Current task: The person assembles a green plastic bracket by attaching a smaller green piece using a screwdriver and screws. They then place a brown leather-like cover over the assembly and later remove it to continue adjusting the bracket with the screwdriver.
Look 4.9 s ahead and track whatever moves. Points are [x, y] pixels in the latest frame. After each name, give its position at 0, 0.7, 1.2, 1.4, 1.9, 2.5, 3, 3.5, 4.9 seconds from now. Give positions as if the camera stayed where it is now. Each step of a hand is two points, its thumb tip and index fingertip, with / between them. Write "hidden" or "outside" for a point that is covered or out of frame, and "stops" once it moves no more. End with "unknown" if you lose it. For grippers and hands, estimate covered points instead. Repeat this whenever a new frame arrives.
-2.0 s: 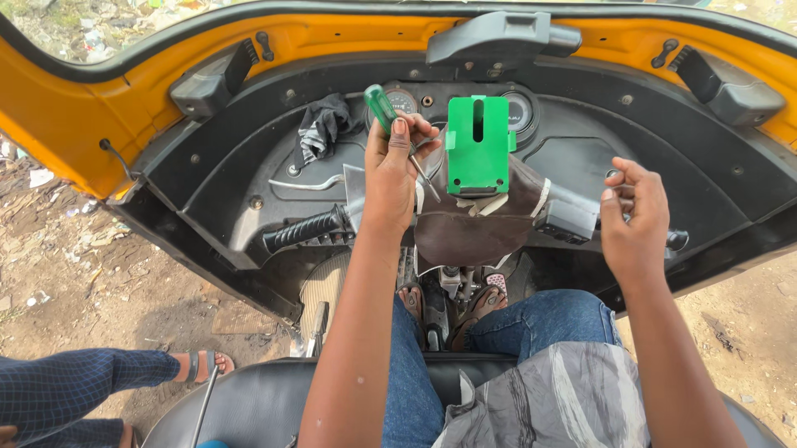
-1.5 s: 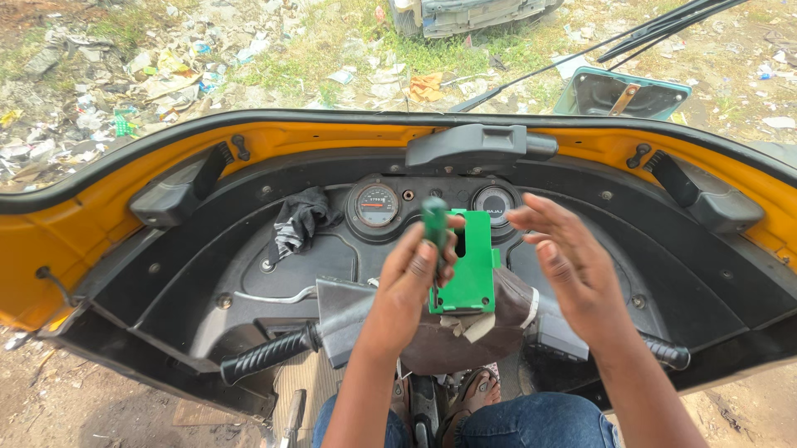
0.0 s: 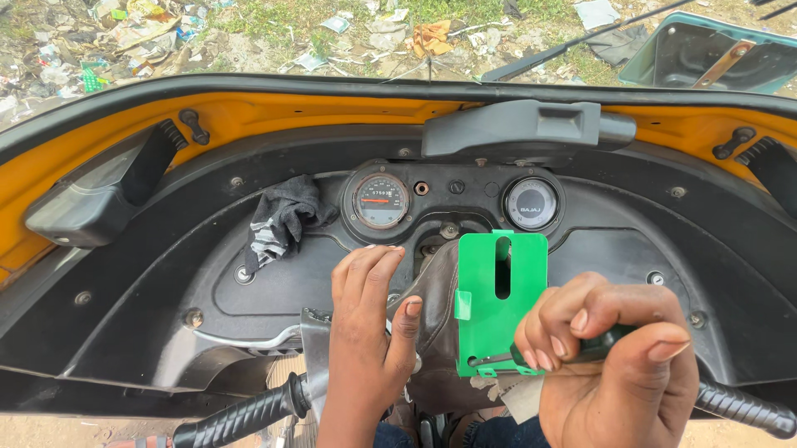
green-handled screwdriver: [567, 350] [569, 369] [537, 388] [524, 396] [491, 415] [496, 414] [523, 386] outside [495, 390]
left hand: [420, 295]/[399, 252] [420, 291]/[406, 252] [404, 286]/[401, 259] [385, 294]/[398, 268] [497, 432]/[510, 385] [518, 387]/[509, 360] [549, 392]/[517, 367] [532, 435]/[534, 393] [511, 389]/[488, 361]
right hand: [683, 342]/[591, 326] [661, 403]/[586, 360] [570, 321]/[533, 384] [559, 365]/[560, 416] [485, 384]/[472, 316] outside [482, 413]/[532, 377] outside [479, 435]/[509, 377]

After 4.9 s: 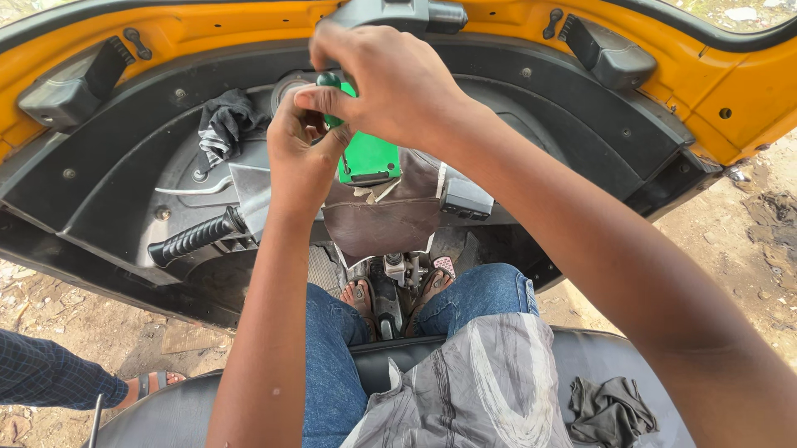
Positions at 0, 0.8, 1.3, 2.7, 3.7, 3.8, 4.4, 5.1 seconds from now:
green-handled screwdriver: [333, 106] [335, 118] [332, 107] [333, 116] [325, 110] [328, 108] [284, 141] [329, 164]
green slotted bracket: [367, 149] [367, 149] [367, 149] [367, 149] [367, 149] [367, 149] [367, 149] [372, 126]
left hand: [355, 125]/[337, 106] [366, 124]/[354, 101] [351, 116]/[351, 100] [357, 124]/[346, 108] [352, 129]/[349, 113] [355, 128]/[350, 118] [308, 144]/[305, 159] [348, 173]/[347, 174]
right hand: [312, 106]/[326, 77] [338, 119]/[317, 105] [335, 107]/[310, 87] [335, 111]/[297, 104] [330, 107]/[314, 76] [318, 113]/[313, 75] [406, 146]/[418, 150] [407, 162]/[405, 165]

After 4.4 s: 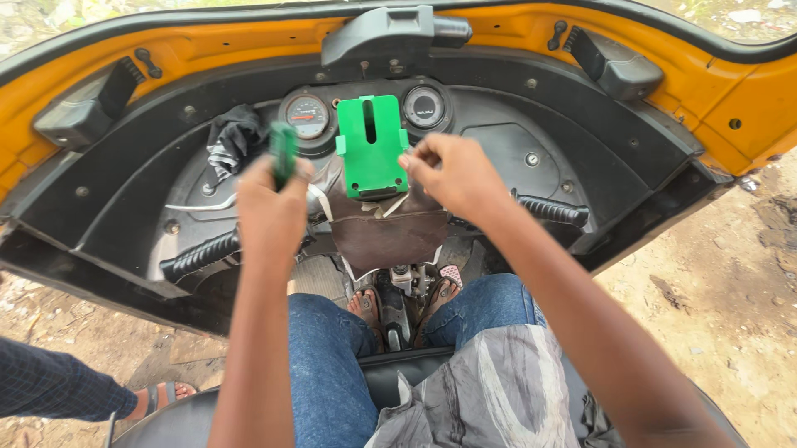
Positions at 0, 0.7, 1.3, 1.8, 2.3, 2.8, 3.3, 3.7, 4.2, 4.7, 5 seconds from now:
green-handled screwdriver: [284, 159] [329, 180] [324, 181] [324, 190] [322, 192] [318, 193] [324, 198] [275, 163] [285, 134] [319, 112] [314, 112]
green slotted bracket: [372, 147] [363, 136] [359, 138] [360, 134] [362, 135] [361, 139] [364, 141] [362, 143] [362, 143] [377, 140] [378, 141]
left hand: [308, 162]/[305, 176] [348, 188]/[347, 188] [343, 188]/[343, 181] [342, 202]/[340, 186] [341, 205]/[342, 182] [343, 201]/[342, 179] [343, 207]/[346, 190] [286, 166]/[293, 143] [314, 123]/[305, 144] [343, 112]/[335, 119] [343, 113]/[327, 119]
right hand: [405, 161]/[417, 165] [406, 176]/[404, 178] [402, 172]/[402, 174] [409, 165]/[404, 166] [409, 166]/[401, 169] [398, 173]/[397, 172] [407, 175]/[399, 176] [436, 146]/[426, 148] [438, 100]/[434, 99] [405, 112]/[404, 142] [409, 103]/[396, 126]

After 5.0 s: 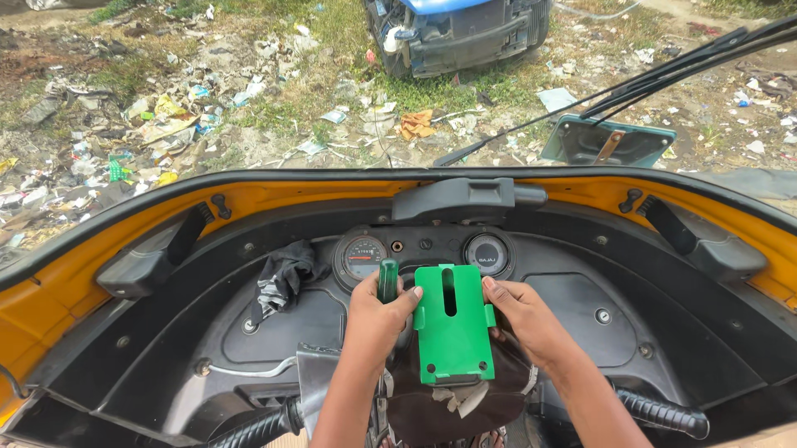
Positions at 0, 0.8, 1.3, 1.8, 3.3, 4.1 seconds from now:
green-handled screwdriver: [387, 289] [390, 303] [385, 301] [388, 305] [385, 309] [392, 298]
left hand: [418, 291]/[400, 297] [420, 290]/[397, 290] [414, 289]/[392, 288] [418, 294]/[396, 292] [411, 316]/[395, 314] [416, 292]/[399, 288]
right hand: [488, 282]/[470, 302] [455, 302]/[436, 277] [459, 309]/[443, 292] [445, 297]/[442, 284] [484, 292]/[460, 285] [446, 279]/[434, 281]

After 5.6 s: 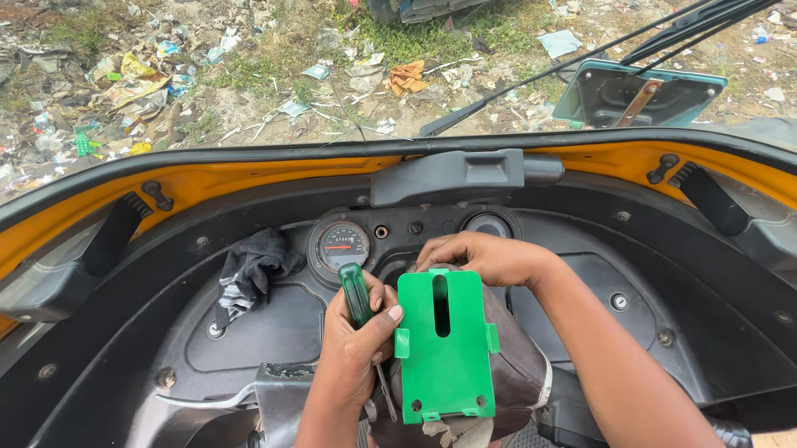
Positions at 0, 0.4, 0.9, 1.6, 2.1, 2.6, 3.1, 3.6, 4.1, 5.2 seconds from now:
green-handled screwdriver: [365, 321] [357, 320] [356, 321] [360, 320] [354, 309] [286, 280] [317, 253] [263, 294] [315, 247] [294, 263]
green slotted bracket: [445, 343] [440, 346] [441, 348] [446, 325] [438, 314] [435, 334] stops
left hand: [399, 313]/[374, 305] [395, 303]/[368, 298] [393, 305]/[365, 299] [395, 299]/[370, 293] [387, 293]/[363, 285] [220, 270]/[280, 246] [246, 238]/[300, 224] [179, 306]/[249, 278] [276, 242]/[274, 221] [252, 249]/[253, 247]
right hand: [437, 288]/[416, 279] [437, 297]/[412, 287] [440, 291]/[424, 279] [437, 272]/[431, 261] [429, 276]/[433, 261] [468, 233]/[458, 235] [470, 223]/[462, 240] [463, 302]/[452, 297] [461, 320]/[439, 298] [450, 294]/[435, 290]

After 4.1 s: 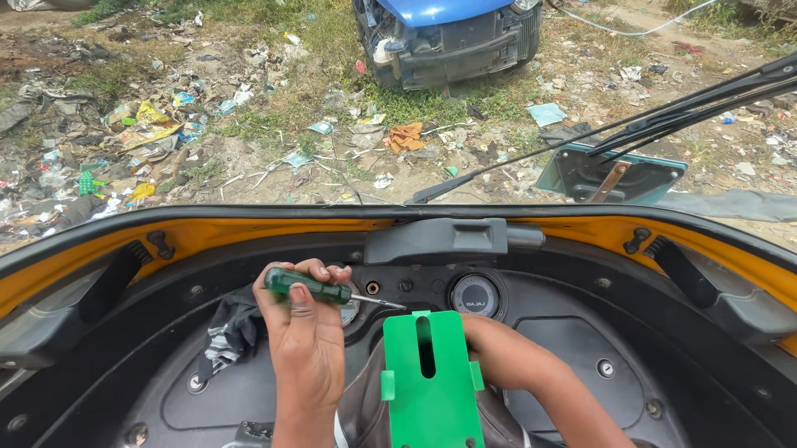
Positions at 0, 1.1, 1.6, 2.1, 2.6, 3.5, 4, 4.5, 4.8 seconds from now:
green-handled screwdriver: [327, 292] [303, 307] [312, 300] [330, 295] [328, 292] [357, 294] [362, 297] stops
left hand: [296, 287]/[293, 269] [268, 293]/[267, 292] [295, 283]/[284, 281] [318, 278]/[306, 273] [315, 276]/[304, 270] [350, 284]/[341, 271] [366, 296]/[351, 273] stops
right hand: [454, 366]/[434, 344] [444, 341]/[430, 337] [425, 334]/[432, 327] [428, 318]/[408, 300] [396, 329]/[380, 326] [413, 285]/[403, 291] [410, 288]/[409, 297] [412, 292]/[411, 303] [412, 294]/[410, 303]

